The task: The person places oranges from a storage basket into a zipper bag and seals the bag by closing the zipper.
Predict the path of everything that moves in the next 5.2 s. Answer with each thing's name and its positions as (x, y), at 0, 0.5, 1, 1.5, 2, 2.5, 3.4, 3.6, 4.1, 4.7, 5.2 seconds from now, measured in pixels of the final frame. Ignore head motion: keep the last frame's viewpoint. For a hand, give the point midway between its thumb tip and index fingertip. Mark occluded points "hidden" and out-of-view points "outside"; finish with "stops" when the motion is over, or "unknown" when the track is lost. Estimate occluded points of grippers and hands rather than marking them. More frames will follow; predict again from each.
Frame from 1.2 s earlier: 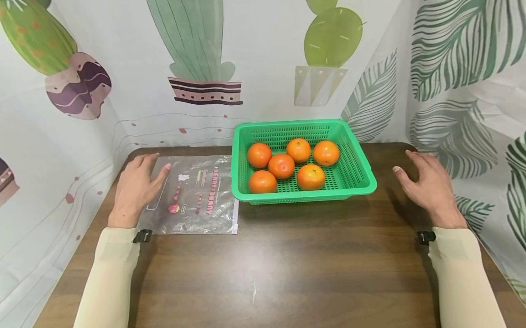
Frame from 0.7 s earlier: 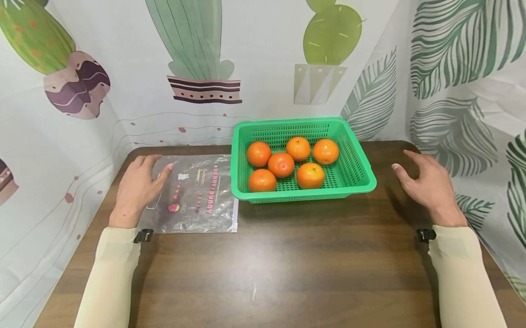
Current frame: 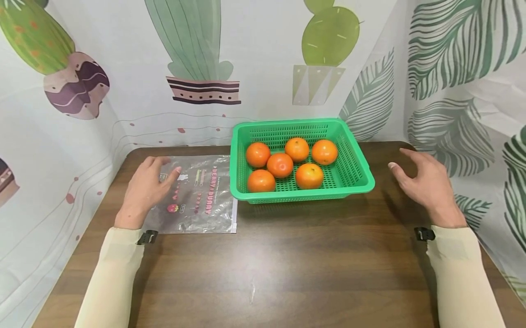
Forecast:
left hand: (174, 164) (185, 168) (193, 170) (206, 173) (217, 173) (225, 172) (232, 175) (235, 177) (237, 177) (239, 184) (240, 188)
right hand: (401, 156) (399, 156) (394, 153) (379, 147) (362, 147) (349, 148) (326, 152) (324, 154) (323, 155) (336, 152) (342, 150)

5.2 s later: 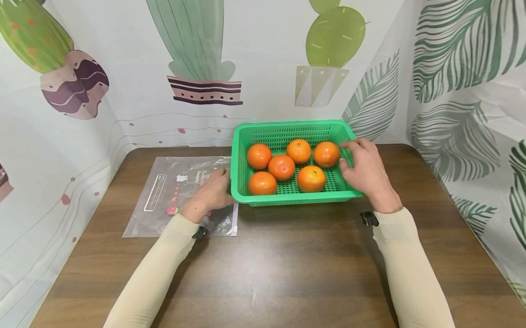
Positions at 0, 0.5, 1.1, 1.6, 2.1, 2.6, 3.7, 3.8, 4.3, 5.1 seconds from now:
clear zipper bag with pink print: (187, 195) (188, 195) (187, 195) (185, 194) (184, 194) (184, 193) (182, 189) (182, 188) (188, 187) (197, 186)
left hand: (241, 189) (241, 187) (238, 187) (235, 186) (233, 180) (226, 174) (218, 165) (218, 165) (222, 164) (230, 165)
right hand: (345, 153) (357, 150) (363, 151) stops

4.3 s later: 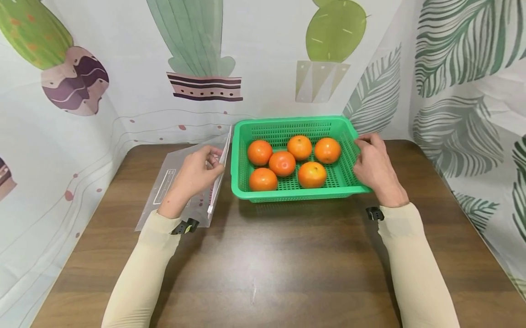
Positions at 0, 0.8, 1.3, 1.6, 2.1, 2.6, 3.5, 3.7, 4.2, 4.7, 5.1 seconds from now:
clear zipper bag with pink print: (188, 184) (197, 183) (202, 182) (204, 182) (208, 183) (212, 184) (214, 183) (214, 183) (216, 183) stops
left hand: (222, 160) (230, 162) (231, 161) (232, 162) (235, 163) (238, 162) (239, 162) (241, 162) (243, 162) stops
right hand: (363, 146) (363, 147) (363, 147) (363, 147) (363, 147) (363, 147) (354, 148) (350, 149) (338, 149) (323, 150) (310, 149)

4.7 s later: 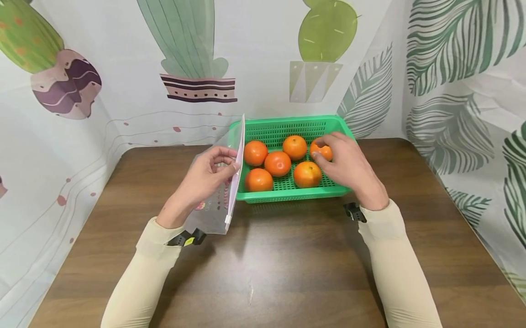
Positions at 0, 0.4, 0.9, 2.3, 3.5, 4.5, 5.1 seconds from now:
clear zipper bag with pink print: (213, 184) (214, 184) (215, 183) (217, 179) (227, 174) (224, 174) (220, 172)
left hand: (240, 162) (241, 162) (241, 161) (240, 152) (246, 147) (232, 146) (213, 141)
right hand: (317, 150) (305, 149) (288, 149) (252, 146) (250, 146) (253, 149) (258, 150)

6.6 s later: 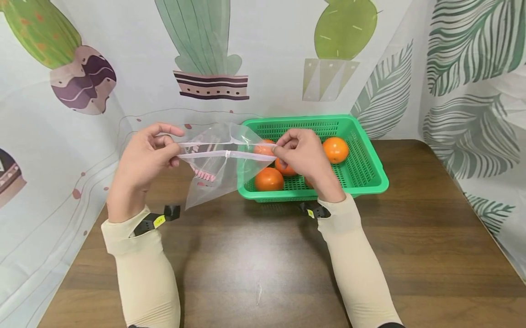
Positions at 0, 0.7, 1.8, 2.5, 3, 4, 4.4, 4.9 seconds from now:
left hand: (182, 142) (203, 141) (209, 140) (209, 139) (210, 139) (211, 141) stops
right hand: (278, 151) (272, 150) (277, 148) (287, 151) (297, 156) (313, 168) stops

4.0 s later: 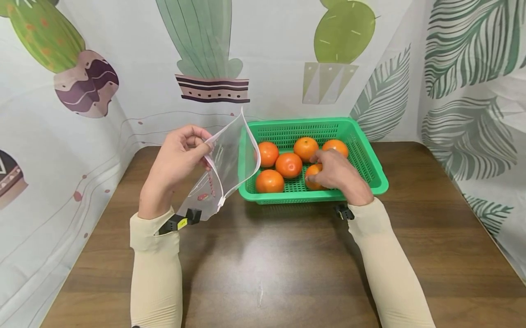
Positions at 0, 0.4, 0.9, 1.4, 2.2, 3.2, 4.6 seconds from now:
orange: (318, 177) (318, 177) (318, 177) (318, 175) (319, 168) (316, 162) (309, 157)
left hand: (213, 143) (214, 143) (216, 143) (217, 144) (217, 145) (220, 146) (224, 146)
right hand: (313, 170) (315, 172) (315, 173) (315, 171) (316, 166) (314, 160) (304, 155)

